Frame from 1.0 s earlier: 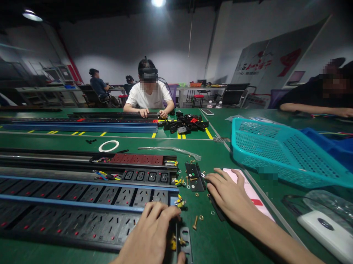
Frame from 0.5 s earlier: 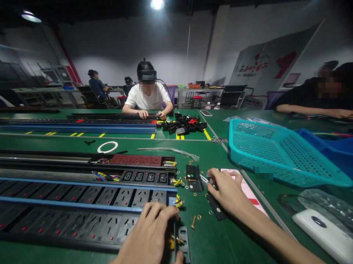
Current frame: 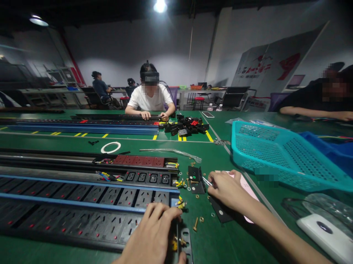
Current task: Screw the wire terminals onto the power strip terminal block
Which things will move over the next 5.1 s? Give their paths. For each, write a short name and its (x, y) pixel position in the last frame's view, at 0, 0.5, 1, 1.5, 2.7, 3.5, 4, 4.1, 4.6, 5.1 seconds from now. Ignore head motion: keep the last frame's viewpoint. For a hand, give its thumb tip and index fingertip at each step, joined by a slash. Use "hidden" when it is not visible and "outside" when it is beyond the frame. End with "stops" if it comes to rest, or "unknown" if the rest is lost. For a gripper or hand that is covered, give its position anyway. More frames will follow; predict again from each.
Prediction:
silver combination wrench: (211, 186) (209, 184) (206, 174) (200, 168) (207, 164) (215, 223) (219, 247) (217, 245) (215, 259) (206, 254)
left hand: (174, 254)/(181, 220) (171, 255)/(180, 220) (170, 254)/(179, 220) (172, 254)/(179, 219) (170, 255)/(181, 221) (174, 254)/(182, 223) (175, 252)/(184, 224) (177, 253)/(184, 224) (177, 253)/(183, 228) outside/(182, 229)
right hand: (214, 185)/(212, 186) (207, 183)/(211, 184) (208, 174)/(208, 176) (195, 167)/(199, 173) (200, 160)/(204, 170) (208, 221)/(195, 222) (204, 242)/(197, 241) (200, 246)/(198, 250) (197, 252)/(196, 258) unknown

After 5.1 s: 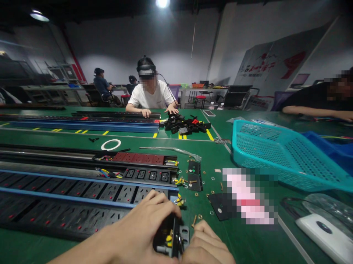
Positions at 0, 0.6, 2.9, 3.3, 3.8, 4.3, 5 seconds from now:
silver combination wrench: (202, 250) (192, 245) hidden (190, 209) (191, 247) (194, 227) (188, 244)
left hand: outside/(180, 225) outside/(178, 234) (175, 262)/(176, 222) outside/(177, 234) stops

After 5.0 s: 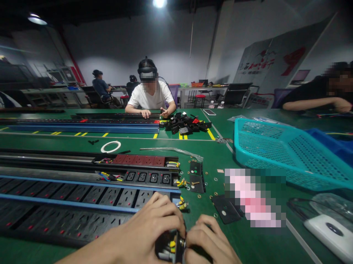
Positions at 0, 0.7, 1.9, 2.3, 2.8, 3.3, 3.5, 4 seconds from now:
silver combination wrench: (193, 251) (198, 224) (198, 251) (196, 220) (207, 223) (191, 247) (191, 247) (198, 221)
left hand: outside/(182, 242) outside/(180, 247) outside/(182, 231) stops
right hand: (192, 243)/(188, 253) (189, 233)/(188, 232) (189, 245)/(187, 244) (190, 226)/(189, 228) (197, 234)/(192, 232) (188, 254)/(185, 260) (187, 258)/(184, 256) (190, 232)/(187, 231)

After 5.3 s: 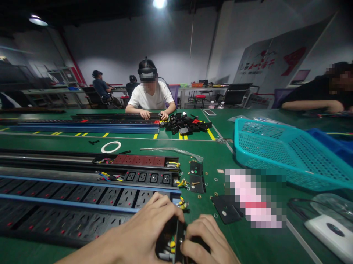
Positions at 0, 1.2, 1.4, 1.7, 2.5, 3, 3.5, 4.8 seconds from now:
silver combination wrench: (190, 249) (190, 256) (194, 218) (205, 217) (194, 217) (207, 252) (187, 260) (203, 253)
left hand: outside/(182, 229) outside/(182, 230) outside/(181, 230) outside/(181, 231) outside/(177, 232) outside/(174, 245) outside/(174, 243) outside/(175, 247)
right hand: (184, 248)/(182, 249) (189, 246)/(186, 249) (189, 224)/(187, 230) (196, 222)/(191, 223) (189, 224)/(186, 229) (198, 257)/(192, 253) (190, 248)/(180, 253) (193, 249)/(190, 250)

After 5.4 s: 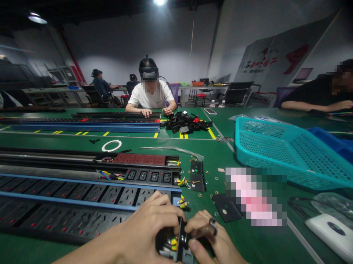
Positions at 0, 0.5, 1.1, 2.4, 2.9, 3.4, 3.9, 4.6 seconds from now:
silver combination wrench: (200, 232) (209, 243) (199, 240) (197, 216) (191, 256) (189, 256) (189, 257) (208, 227)
right hand: (190, 237)/(187, 235) (197, 247)/(192, 242) (189, 241)/(187, 240) (192, 222)/(190, 228) (192, 256)/(187, 256) (192, 255)/(184, 253) (191, 250)/(184, 253) (195, 234)/(192, 234)

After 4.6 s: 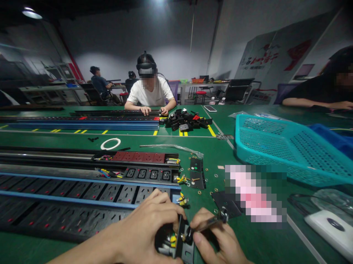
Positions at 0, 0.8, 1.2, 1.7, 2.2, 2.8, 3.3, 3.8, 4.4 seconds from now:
silver combination wrench: (207, 224) (199, 223) (207, 219) (189, 246) (203, 206) (190, 243) (199, 207) (193, 253) (187, 250)
right hand: (194, 232)/(191, 231) (190, 231)/(187, 233) (200, 228)/(193, 228) (184, 249)/(181, 253) (197, 212)/(192, 217) (186, 245)/(182, 250) (193, 213)/(190, 219) (189, 247)/(186, 245) (187, 245)/(181, 250)

